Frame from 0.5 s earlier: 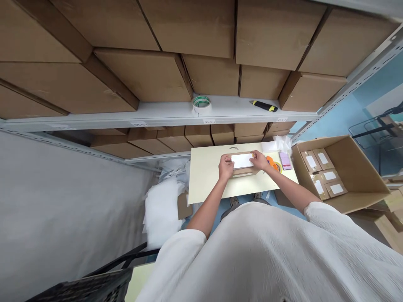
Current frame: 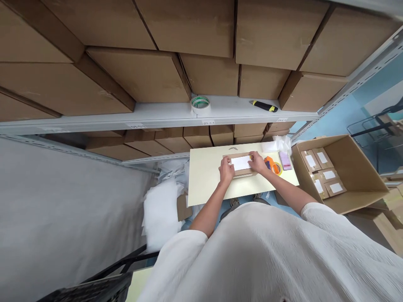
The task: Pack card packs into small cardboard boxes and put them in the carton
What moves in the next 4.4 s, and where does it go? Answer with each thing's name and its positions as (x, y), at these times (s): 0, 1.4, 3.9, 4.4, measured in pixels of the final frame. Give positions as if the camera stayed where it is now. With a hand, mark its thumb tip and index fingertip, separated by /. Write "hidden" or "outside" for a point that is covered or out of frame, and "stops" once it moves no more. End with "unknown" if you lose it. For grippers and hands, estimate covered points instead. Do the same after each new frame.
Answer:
small cardboard box with white label: (241, 164) (241, 164) (318, 194) (313, 196)
left hand: (230, 165)/(231, 159) (234, 173)/(227, 162) unknown
right hand: (250, 161)/(248, 154) (248, 173)/(254, 160) (328, 190)/(330, 187) (318, 193)/(318, 191)

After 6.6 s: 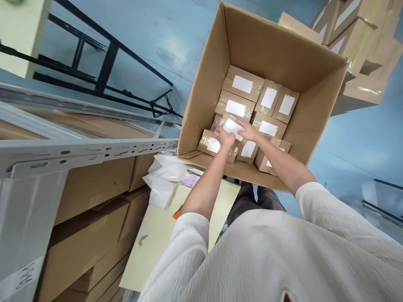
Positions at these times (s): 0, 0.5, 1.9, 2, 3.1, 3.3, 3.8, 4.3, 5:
small cardboard box with white label: (274, 157) (274, 157) (266, 152) (266, 152) (259, 164) (259, 169) (288, 222) (288, 222) hidden
small cardboard box with white label: (232, 129) (222, 126) (224, 127) (224, 127) (224, 127) (224, 127) (224, 127) (224, 127) hidden
left hand: (232, 136)/(221, 123) (232, 142)/(231, 132) (253, 149)/(256, 136) (253, 149)/(256, 137) (244, 152)/(246, 144) (245, 152)/(247, 144) (236, 170)/(239, 157) (216, 228)/(214, 213) outside
right hand: (238, 133)/(236, 120) (237, 137)/(236, 122) (255, 152)/(263, 135) (253, 155)/(265, 137) (264, 153)/(259, 146) (266, 156)/(261, 150) (255, 163)/(248, 158) (223, 207)/(215, 206) outside

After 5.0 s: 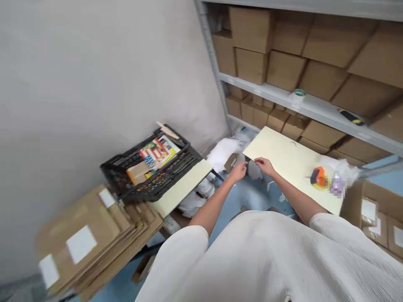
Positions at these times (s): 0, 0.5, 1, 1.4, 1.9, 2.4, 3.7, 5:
American flag pattern card pack: (153, 154) (153, 154) (153, 154) (153, 154) (154, 156) (157, 157) (202, 131) (266, 148)
left hand: (244, 168)/(249, 163) (196, 174)/(198, 167) (164, 178)/(164, 170) (143, 176)/(146, 168) (146, 173)/(145, 169) (150, 168)/(148, 164) (187, 143)/(184, 137) (257, 154)/(261, 153)
right hand: (256, 163)/(253, 161) (202, 164)/(199, 164) (168, 168)/(164, 170) (152, 165)/(148, 166) (151, 165)/(148, 164) (156, 160)/(157, 153) (208, 133)/(210, 127) (271, 150)/(274, 148)

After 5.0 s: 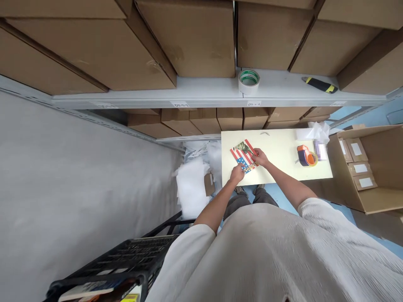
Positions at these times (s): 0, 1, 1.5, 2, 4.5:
left hand: (242, 171)/(244, 166) (241, 161)/(239, 151) (241, 162)/(241, 154) (242, 167)/(241, 157) unknown
right hand: (252, 157)/(253, 150) (250, 162)/(253, 159) (251, 162)/(253, 154) (250, 160)/(252, 153) (253, 157)/(255, 156)

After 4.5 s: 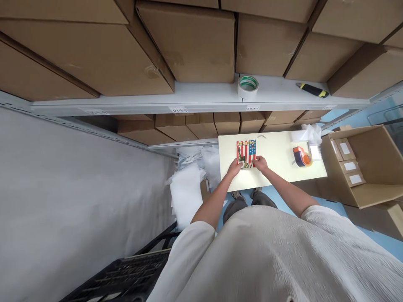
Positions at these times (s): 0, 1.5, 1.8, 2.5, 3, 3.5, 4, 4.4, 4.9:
American flag pattern card pack: (246, 154) (229, 148) stops
black and yellow utility knife: (313, 90) (313, 90) (313, 90) (313, 90) (312, 90) (307, 92) (295, 152) (288, 157) (289, 157)
right hand: (251, 160)/(253, 158) (240, 173)/(237, 160) (245, 172)/(242, 160) (288, 166)/(288, 158) (317, 101)/(315, 94) (311, 96)/(310, 94) (296, 158)/(295, 155) (290, 163)/(288, 158) (291, 163)/(288, 160)

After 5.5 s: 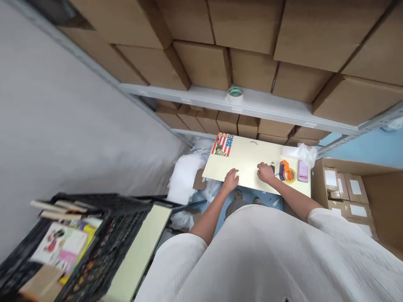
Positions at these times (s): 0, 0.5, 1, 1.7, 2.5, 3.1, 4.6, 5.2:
white foam wrapping sheet: hidden hidden hidden (192, 159) (195, 161) (191, 161) (191, 159) (180, 154)
left hand: (237, 177)/(239, 171) (210, 191)/(210, 184) (182, 194)/(182, 187) (181, 175)/(180, 172) (188, 174)/(187, 172) (187, 175)/(186, 173) (186, 173)/(186, 171) (185, 171)/(186, 165)
right hand: (260, 171)/(258, 169) (223, 175)/(222, 173) (190, 175)/(190, 170) (188, 159)/(188, 158) (187, 158)/(187, 158) (184, 159)/(183, 159) (182, 155)/(183, 156) (186, 146)/(185, 147)

